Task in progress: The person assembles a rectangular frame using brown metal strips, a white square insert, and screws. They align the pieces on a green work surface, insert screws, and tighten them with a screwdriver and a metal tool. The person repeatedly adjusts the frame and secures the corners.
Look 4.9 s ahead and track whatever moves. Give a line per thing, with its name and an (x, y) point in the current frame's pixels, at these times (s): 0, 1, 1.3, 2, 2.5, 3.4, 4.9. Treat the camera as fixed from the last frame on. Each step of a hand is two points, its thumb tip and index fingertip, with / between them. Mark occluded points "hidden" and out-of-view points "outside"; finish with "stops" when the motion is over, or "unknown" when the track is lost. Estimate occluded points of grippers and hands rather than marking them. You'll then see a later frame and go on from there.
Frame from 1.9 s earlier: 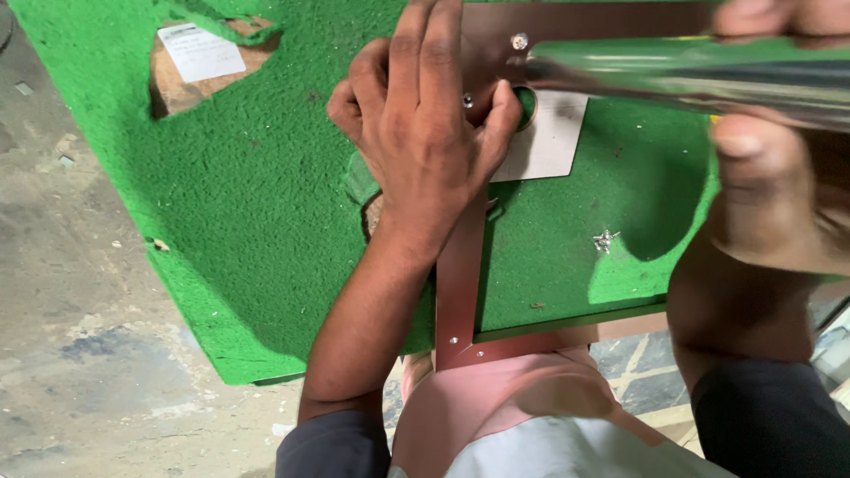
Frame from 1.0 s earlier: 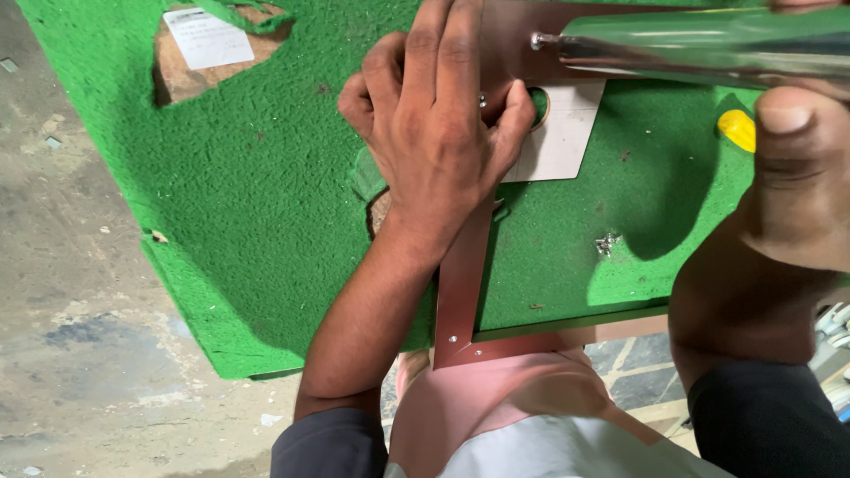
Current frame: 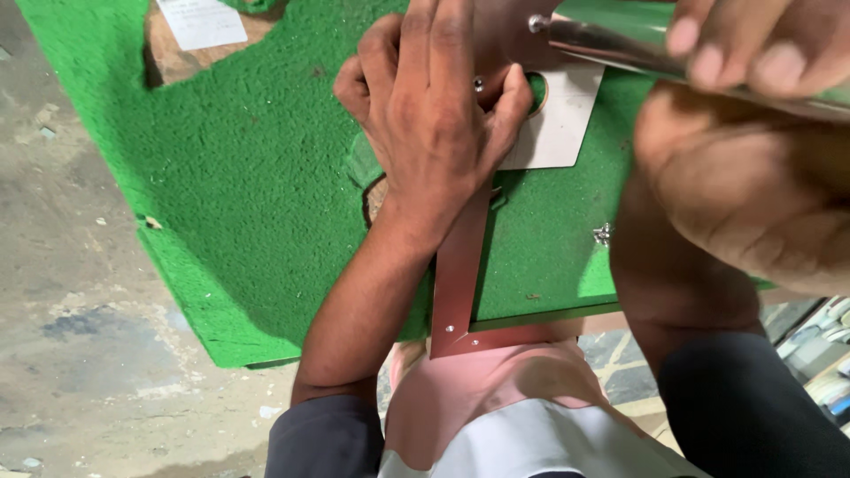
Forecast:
chrome cylindrical driver tool: (691, 50) (671, 41) (686, 45) (650, 76) (692, 80) (767, 87) (756, 68)
small silver screw: (535, 23) (512, 30) (518, 37) (564, 73) (556, 65) (542, 52) (543, 56)
left hand: (514, 69)/outside (498, 72)/outside (504, 74)/outside (532, 95)/(480, 6) (521, 93)/outside (515, 89)/outside (522, 83)/outside
right hand: (801, 149)/(739, 81) (800, 138)/(726, 83) (811, 129)/(731, 75) outside unknown

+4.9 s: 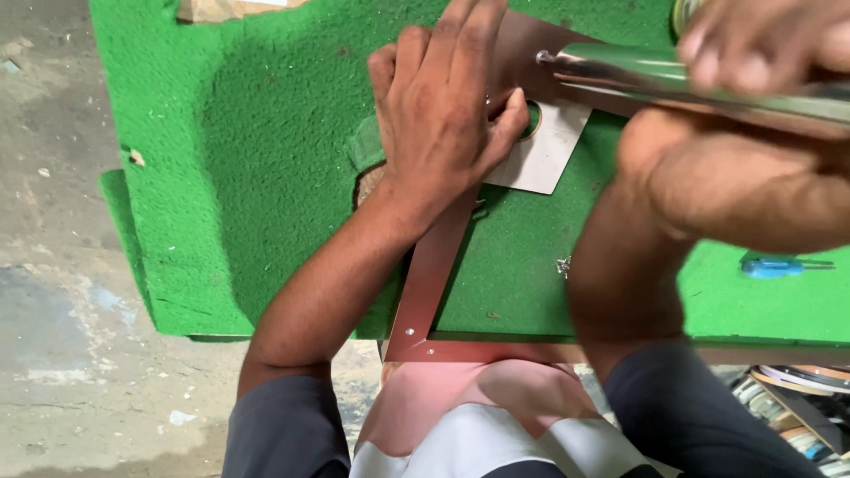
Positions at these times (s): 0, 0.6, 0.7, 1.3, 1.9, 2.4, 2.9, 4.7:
chrome cylindrical driver tool: (697, 85) (582, 66) (606, 59) (654, 90) (687, 85) (667, 90) (698, 78) (664, 182)
yellow-handled screwdriver: (735, 242) (735, 242) (735, 242) (735, 242) (735, 242) (735, 242) (735, 242) (685, 176)
small silver screw: (542, 57) (539, 57) (542, 51) (535, 59) (541, 57) (546, 58) (546, 55) (564, 44)
left hand: (514, 93)/outside (514, 94)/outside (514, 94)/outside (508, 96)/outside (512, 94)/outside (515, 92)/outside (515, 96)/outside (543, 88)/outside
right hand: (848, 144)/(765, 102) (849, 112)/(752, 90) outside/(755, 92) (825, 82)/(743, 76) outside/(763, 84) (842, 88)/(773, 61) outside/(777, 68) outside

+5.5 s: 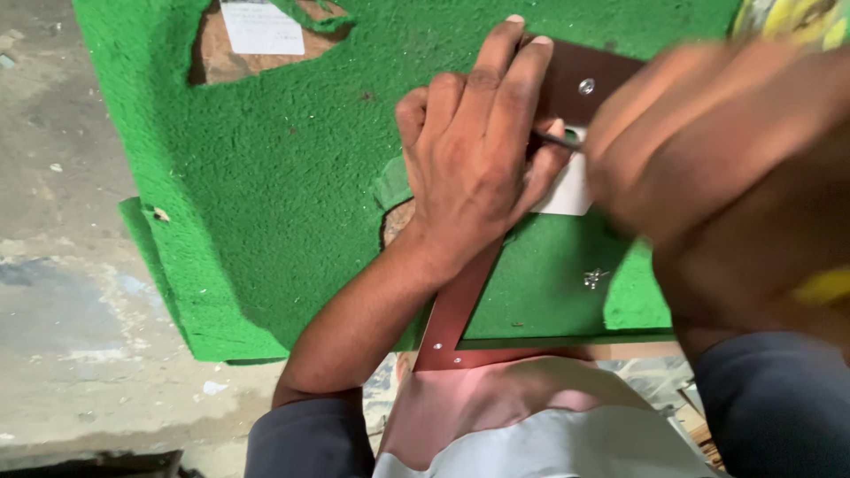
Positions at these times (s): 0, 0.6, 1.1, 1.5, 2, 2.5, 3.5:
yellow-handled screwdriver: (817, 287) outside (778, 252) (788, 324) stops
left hand: (548, 133)/(537, 50) (560, 158)/(547, 67) (568, 142)/(550, 61) (571, 141)/(550, 54) (574, 151)/(549, 61) (575, 157)/(554, 71) (553, 153)/(535, 104)
right hand: (772, 335)/(731, 299) outside/(822, 332) (702, 187)/(727, 197) (598, 299)/(605, 283) (601, 296)/(609, 292) (599, 290)/(613, 291) (546, 143)/(553, 134)

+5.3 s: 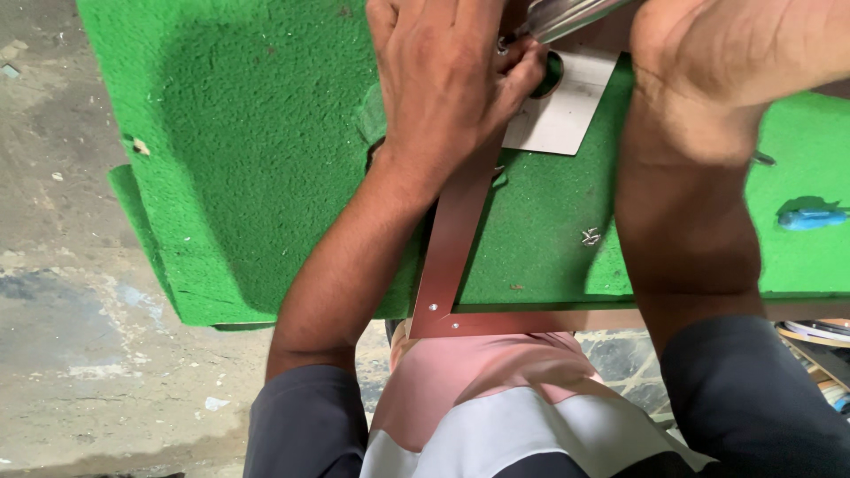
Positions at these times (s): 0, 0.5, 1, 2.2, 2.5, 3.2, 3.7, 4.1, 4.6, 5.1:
chrome cylindrical driver tool: hidden hidden hidden (664, 92) (625, 65) (615, 87) (651, 98) (638, 99) (512, 50) (504, 51)
left hand: (528, 47)/outside (530, 46)/outside (530, 55)/outside (516, 55)/(499, 2) (528, 60)/outside (516, 59)/outside (510, 56)/outside (511, 64)/outside (520, 55)/outside (528, 47)/outside

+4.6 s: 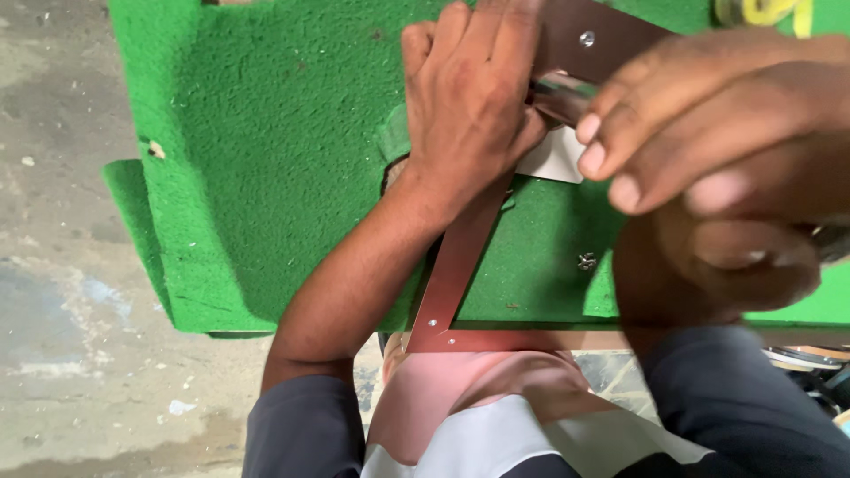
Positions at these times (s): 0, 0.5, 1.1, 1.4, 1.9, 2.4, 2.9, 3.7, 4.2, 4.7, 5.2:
chrome cylindrical driver tool: (568, 98) (560, 98) (668, 146) (642, 129) (643, 119) (664, 122) (624, 111) (645, 123) (642, 126) (650, 140) (646, 124)
left hand: (532, 86)/outside (540, 79)/outside (537, 78)/outside (529, 79)/outside (525, 71)/outside (536, 63)/outside (531, 57)/outside (534, 67)/outside (534, 64)/outside (550, 68)/outside (552, 63)/outside
right hand: (734, 221)/(697, 179) (751, 204)/(698, 131) (768, 171)/(716, 124) (707, 193)/(669, 157) (691, 148)/(673, 126) (772, 145)/(743, 131) (688, 142)/(655, 132) (694, 220)/(654, 199) (802, 217)/(701, 182) (809, 219)/(707, 183) (827, 211)/(713, 161)

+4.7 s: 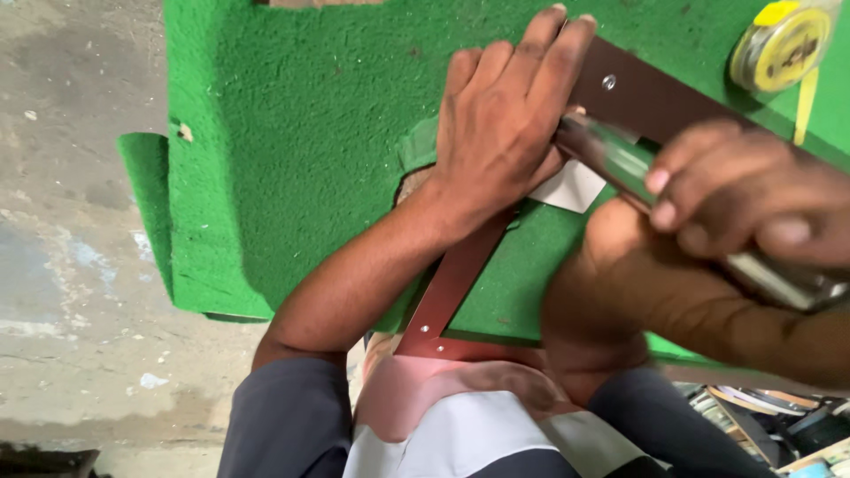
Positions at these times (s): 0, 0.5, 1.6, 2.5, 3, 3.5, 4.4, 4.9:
chrome cylindrical driver tool: (664, 193) (666, 183) (766, 297) (743, 209) (694, 219) (739, 222) (697, 224) (712, 104)
left hand: (573, 111)/(578, 17) (576, 106)/(588, 6) (592, 116)/(603, 29) (593, 119)/(602, 8) (678, 135)/(688, 110) (712, 169)/(690, 90) (698, 154)/(692, 127) (638, 127)/(658, 54)
right hand: (803, 284)/(712, 238) (823, 285)/(723, 223) (718, 284)/(710, 254) (722, 213)/(670, 176) (783, 435)/(702, 341) outside/(800, 285) (712, 331)/(728, 306) (796, 147)/(781, 158)

